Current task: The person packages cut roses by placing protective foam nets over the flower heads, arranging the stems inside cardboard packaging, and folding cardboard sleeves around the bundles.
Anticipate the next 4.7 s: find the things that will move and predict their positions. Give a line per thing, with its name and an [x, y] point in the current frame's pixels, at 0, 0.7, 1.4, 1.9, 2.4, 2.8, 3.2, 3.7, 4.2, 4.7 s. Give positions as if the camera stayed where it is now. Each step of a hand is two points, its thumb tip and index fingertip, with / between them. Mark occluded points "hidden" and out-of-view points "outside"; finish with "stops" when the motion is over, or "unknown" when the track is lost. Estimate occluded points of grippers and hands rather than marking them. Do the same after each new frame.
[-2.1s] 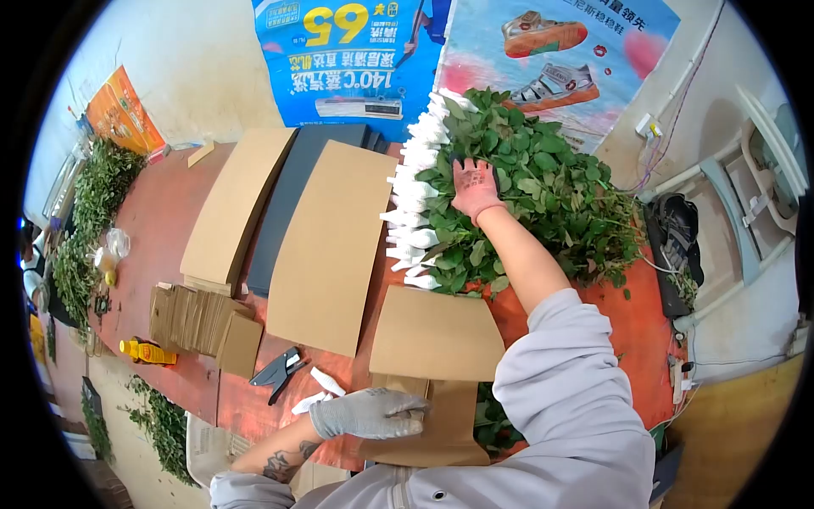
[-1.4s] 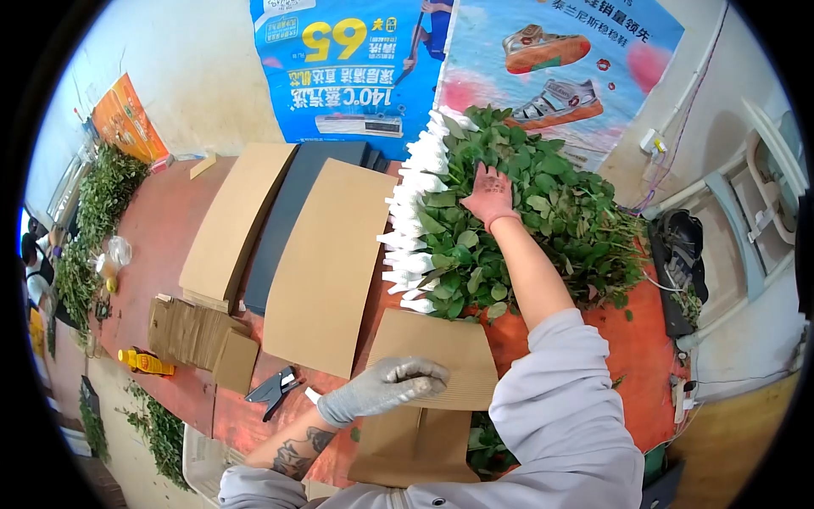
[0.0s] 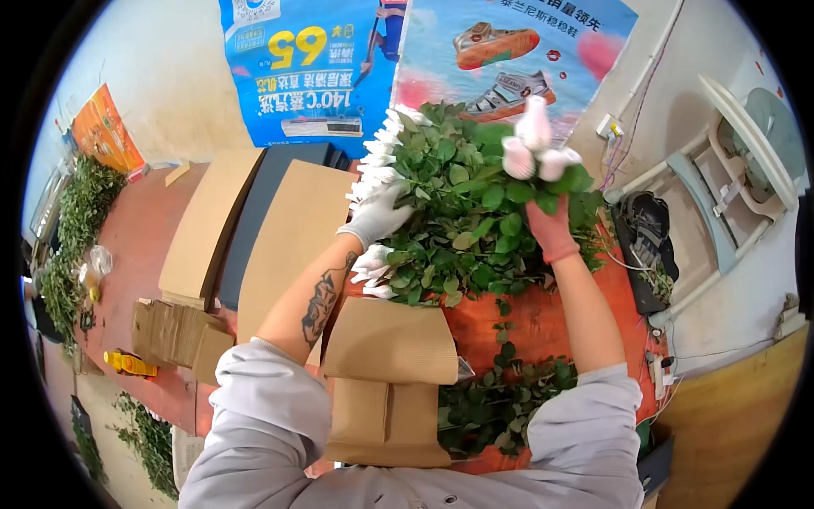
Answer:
bunch of pink roses: [541, 176] [517, 177] [483, 162] [705, 182] [783, 298] [722, 323] [465, 438] [388, 419] [391, 413] [397, 409]
white foam net: hidden hidden hidden hidden hidden hidden hidden [317, 409] [342, 403] [343, 400]
left hand: [413, 216]/[407, 191] [399, 191]/[396, 180] [402, 125]/[434, 145] [439, 261]/[428, 219] [441, 257]/[428, 221] [400, 244]/[399, 215] [286, 371]/[293, 340] [340, 432]/[349, 412] [337, 427]/[339, 407] [349, 413]/[350, 405]
right hand: [519, 196]/[537, 172] [502, 195]/[511, 160] [466, 185]/[477, 150] [721, 180]/[717, 172] unknown

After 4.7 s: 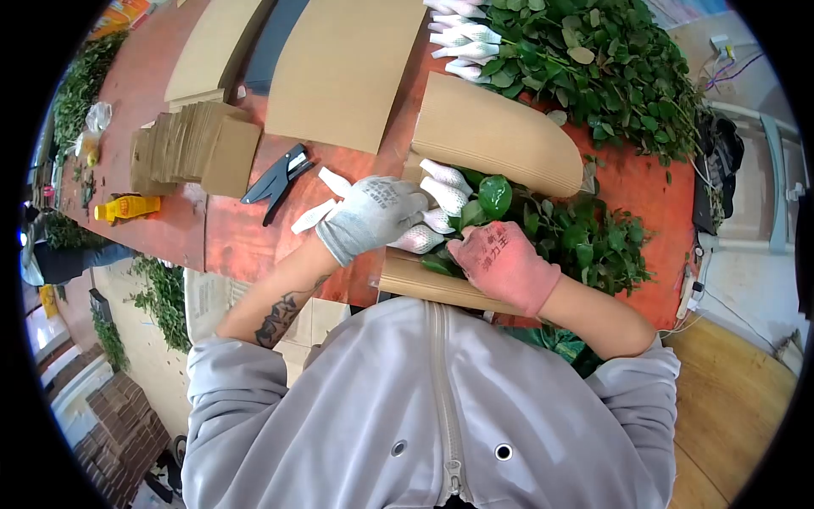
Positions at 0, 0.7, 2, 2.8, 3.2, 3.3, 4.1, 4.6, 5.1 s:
bunch of pink roses: [490, 219] [486, 219] [483, 214] [490, 219] [489, 225] [489, 224] [479, 236] stops
white foam net: [415, 239] [419, 244] [335, 181] stops
white foam net: [436, 220] [432, 214] [423, 211] [421, 220] [427, 224] [426, 222] [348, 199] stops
white foam net: [445, 195] [445, 195] [445, 195] [445, 195] [445, 195] [445, 195] [450, 186] [418, 199] [426, 200]
left hand: [422, 218]/[424, 207] [408, 211]/[411, 202] [416, 254]/[424, 243] [413, 266]/[423, 256] [397, 227]/[399, 215] [390, 224]/[395, 213] [423, 248]/[432, 231] [422, 255]/[418, 247] [418, 254]/[422, 244]
right hand: [469, 263]/[462, 250] [460, 259]/[451, 237] [461, 254]/[457, 230] [454, 239]/[453, 213] [460, 240]/[452, 213] [463, 238]/[456, 212] [480, 228]/[483, 192] [459, 220]/[450, 193] [465, 224]/[455, 194]

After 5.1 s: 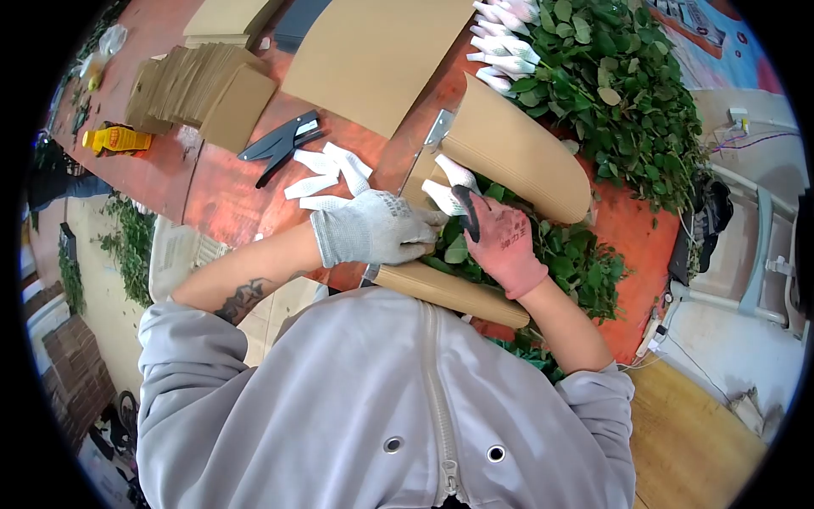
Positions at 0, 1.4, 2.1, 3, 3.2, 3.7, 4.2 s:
white foam net: [443, 197] [454, 205] [456, 206] [388, 156] [369, 140] stops
left hand: [420, 249]/[424, 239] [408, 214]/[403, 209] [425, 219]/[417, 217] [349, 152]/[352, 144] [382, 190]/[388, 170] [420, 239]/[439, 204] [423, 169]/[425, 154]
right hand: [468, 228]/[464, 197] [472, 227]/[468, 200] [472, 225]/[470, 202] [470, 224]/[471, 201] [475, 224]/[472, 200] [473, 210]/[481, 178] [480, 206]/[481, 185]

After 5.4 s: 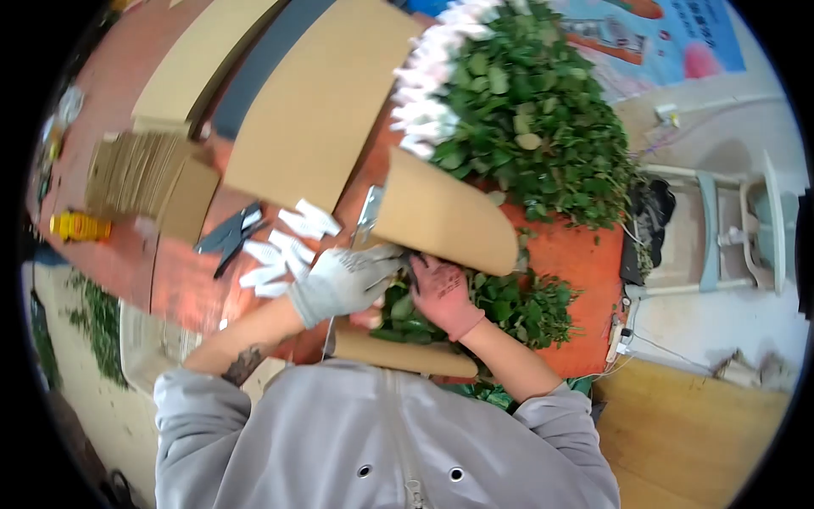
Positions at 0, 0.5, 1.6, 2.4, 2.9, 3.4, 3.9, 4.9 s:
single pink rose: hidden hidden [722, 295] [450, 284] [427, 274] [427, 268] [430, 268] [418, 263]
white foam net: hidden hidden [770, 289] [406, 264] [380, 248] [384, 243] [385, 245] [274, 221]
left hand: [386, 288]/[395, 265] [389, 293]/[393, 268] [390, 324]/[405, 260] [389, 327]/[395, 279] [384, 338]/[391, 289] [368, 244]/[354, 238] [378, 247]/[369, 250] [394, 325]/[397, 285]
right hand: [417, 287]/[414, 259] [481, 134]/[478, 120] [723, 307]/[737, 292] [440, 293]/[438, 265] [422, 276]/[416, 257] [416, 271]/[411, 255] stops

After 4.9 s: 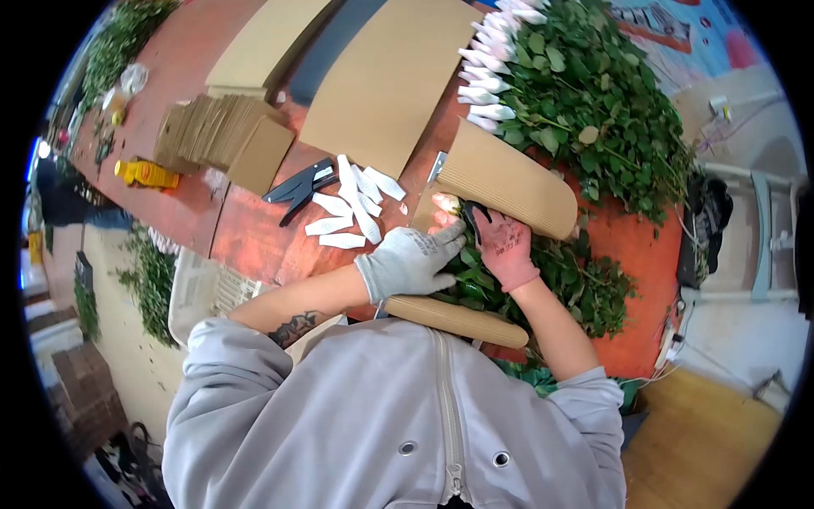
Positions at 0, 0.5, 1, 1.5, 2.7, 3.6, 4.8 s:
bunch of pink roses: [481, 277] [481, 277] [481, 277] [481, 277] [481, 277] [480, 256] hidden
corrugated cardboard wrapping sheet: [477, 223] [477, 223] [477, 223] [477, 223] [477, 223] [477, 223] [474, 289]
left hand: [451, 272]/[458, 235] [448, 275]/[450, 240] [436, 205]/[438, 201] [397, 193]/[393, 189] [429, 240]/[441, 230] [431, 262]/[442, 254] [419, 315]/[446, 283]
right hand: [479, 231]/[473, 211] [475, 229]/[484, 210] [482, 231]/[478, 215] [482, 228]/[479, 214] [476, 297]/[477, 278] [433, 282]/[459, 275] [603, 335]/[559, 289]

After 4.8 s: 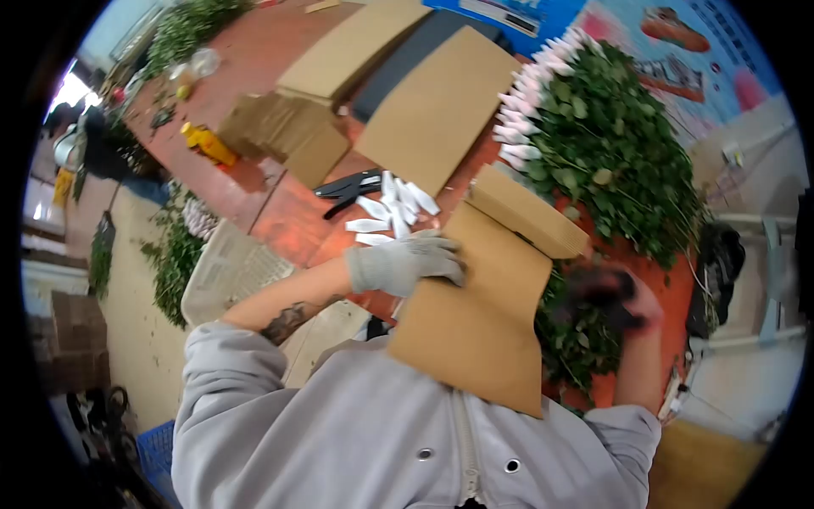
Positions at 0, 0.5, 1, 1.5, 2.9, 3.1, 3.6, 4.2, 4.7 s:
corrugated cardboard wrapping sheet: [490, 293] [481, 271] [486, 267] [488, 266] [488, 269] [488, 274] [489, 274] [499, 251] [500, 253]
small cardboard piece: [318, 154] [318, 154] [322, 140] [335, 140] [467, 245] [488, 254] [519, 283] [480, 261] [480, 260]
left hand: [439, 300]/[467, 276] [400, 302]/[434, 279] [331, 163]/[328, 130] [326, 158]/[343, 116] [432, 246]/[470, 217] [444, 267]/[461, 257] [460, 323]/[472, 306] [442, 306]/[452, 293] [443, 303]/[458, 288]
right hand: [601, 313]/[564, 280] [464, 282]/[458, 254] [460, 285]/[459, 253] [454, 284]/[452, 248] [477, 284]/[495, 245] [485, 277]/[495, 240] [533, 291]/[517, 276] [494, 271]/[494, 270] [492, 280]/[506, 278]

